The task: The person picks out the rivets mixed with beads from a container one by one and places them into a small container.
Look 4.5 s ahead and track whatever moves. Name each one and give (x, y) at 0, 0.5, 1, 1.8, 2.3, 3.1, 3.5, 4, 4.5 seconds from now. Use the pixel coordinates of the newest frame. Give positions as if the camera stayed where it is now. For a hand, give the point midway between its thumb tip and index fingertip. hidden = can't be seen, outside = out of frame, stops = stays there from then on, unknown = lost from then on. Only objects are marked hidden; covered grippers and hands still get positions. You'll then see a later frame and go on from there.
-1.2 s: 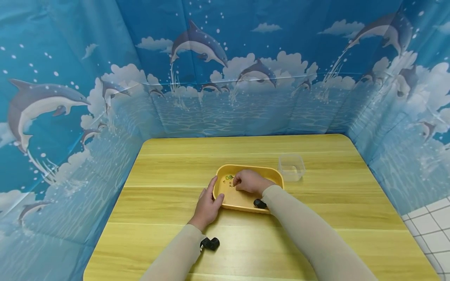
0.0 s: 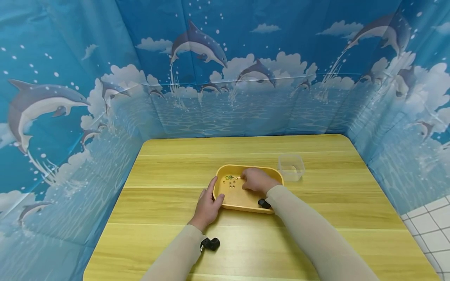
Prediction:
small metal rivet: hidden hidden hidden hidden (233, 183) (236, 175) (244, 167) (255, 164) (271, 160)
right hand: (248, 183) (249, 182) (250, 182) (242, 182) (240, 183) (243, 176) (251, 168) (262, 164) (279, 161)

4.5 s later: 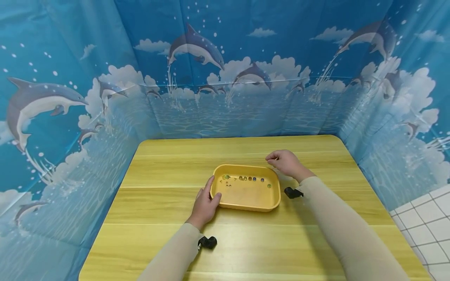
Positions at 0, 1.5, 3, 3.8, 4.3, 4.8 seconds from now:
small metal rivet: (266, 160) (284, 158) hidden hidden hidden hidden
right hand: (274, 161) (291, 159) (259, 166) (256, 169) stops

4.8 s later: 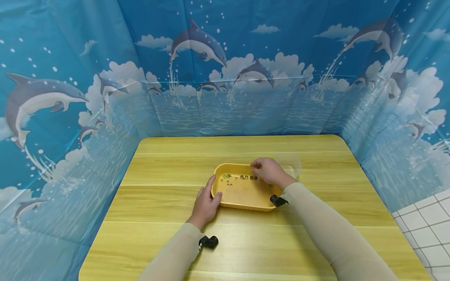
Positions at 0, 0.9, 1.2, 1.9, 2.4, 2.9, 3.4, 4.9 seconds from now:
right hand: (258, 168) (257, 168) (254, 170) (249, 178) (249, 179) (249, 181) (250, 182) (253, 185)

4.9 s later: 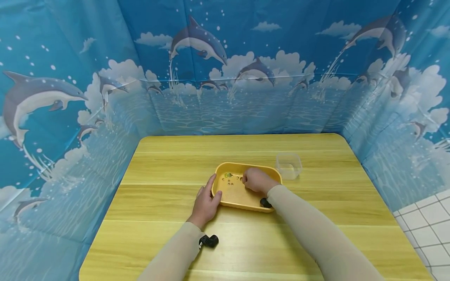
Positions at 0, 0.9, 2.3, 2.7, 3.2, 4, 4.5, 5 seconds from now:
small metal rivet: hidden (244, 181) (245, 181) (245, 181) (245, 179) (255, 164) (282, 152) (289, 153)
right hand: (253, 184) (254, 184) (255, 184) (255, 183) (253, 181) (263, 165) (289, 153) (297, 154)

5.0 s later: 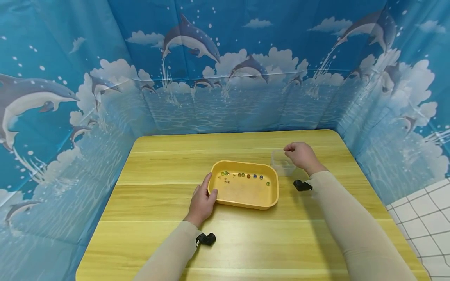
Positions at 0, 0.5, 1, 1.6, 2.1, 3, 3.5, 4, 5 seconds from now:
right hand: (292, 151) (292, 151) (264, 157) (242, 173) (238, 178) (241, 180) stops

